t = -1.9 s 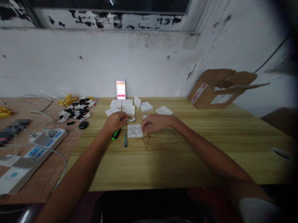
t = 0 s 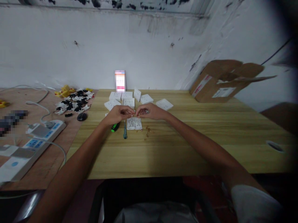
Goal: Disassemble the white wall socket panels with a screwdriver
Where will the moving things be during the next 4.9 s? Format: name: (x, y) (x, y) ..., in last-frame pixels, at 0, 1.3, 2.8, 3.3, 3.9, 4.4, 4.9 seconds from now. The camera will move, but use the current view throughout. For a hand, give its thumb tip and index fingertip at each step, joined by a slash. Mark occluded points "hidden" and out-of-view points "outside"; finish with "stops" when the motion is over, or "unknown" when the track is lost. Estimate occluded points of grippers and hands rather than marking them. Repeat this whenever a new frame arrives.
small brass contact piece: (135, 115) (134, 112) (132, 111) (133, 109) (133, 110) (132, 109) (133, 112)
left hand: (133, 116)/(135, 114) (133, 114)/(133, 112) (132, 110)/(130, 109) (132, 111)/(131, 109) (131, 112)/(131, 110) stops
right hand: (138, 117)/(137, 116) (136, 111)/(136, 112) (136, 116)/(133, 110) (134, 112)/(135, 107) (136, 111)/(136, 110) (135, 112)/(136, 111) (136, 113)/(137, 113)

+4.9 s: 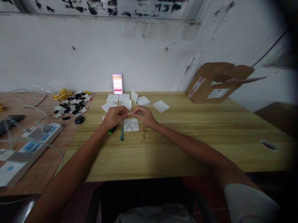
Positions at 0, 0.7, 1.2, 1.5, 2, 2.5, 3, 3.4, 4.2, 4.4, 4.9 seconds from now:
left hand: (129, 115)/(129, 114) (127, 115)/(128, 114) (125, 119)/(126, 120) (128, 118)/(131, 115) (130, 120)/(131, 119) (129, 122)/(130, 121) (128, 123)/(128, 121) (131, 126)/(133, 121) (131, 126)/(132, 123) (131, 125)/(133, 120) (130, 120)/(132, 112)
right hand: (132, 115)/(133, 114) (132, 116)/(133, 114) (134, 115)/(134, 111) (133, 117)/(133, 112) (133, 117)/(133, 112) (132, 116)/(131, 114) (135, 115)/(131, 115) (137, 117)/(131, 116) (135, 119)/(130, 117) (136, 119)/(130, 118) (135, 122)/(129, 120)

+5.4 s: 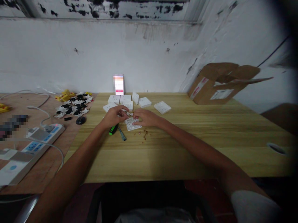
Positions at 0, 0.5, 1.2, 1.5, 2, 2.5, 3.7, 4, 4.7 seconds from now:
left hand: (128, 118)/(129, 111) (129, 119)/(128, 113) (130, 122)/(132, 117) (132, 120)/(133, 115) (130, 120)/(134, 115) (129, 119)/(134, 114) (128, 117)/(130, 113) stops
right hand: (134, 124)/(135, 121) (135, 120)/(137, 118) (137, 125)/(134, 120) (136, 119)/(136, 119) (135, 121)/(134, 121) (136, 118)/(135, 117) (133, 122)/(133, 122) (134, 120)/(134, 120) (134, 114)/(133, 114)

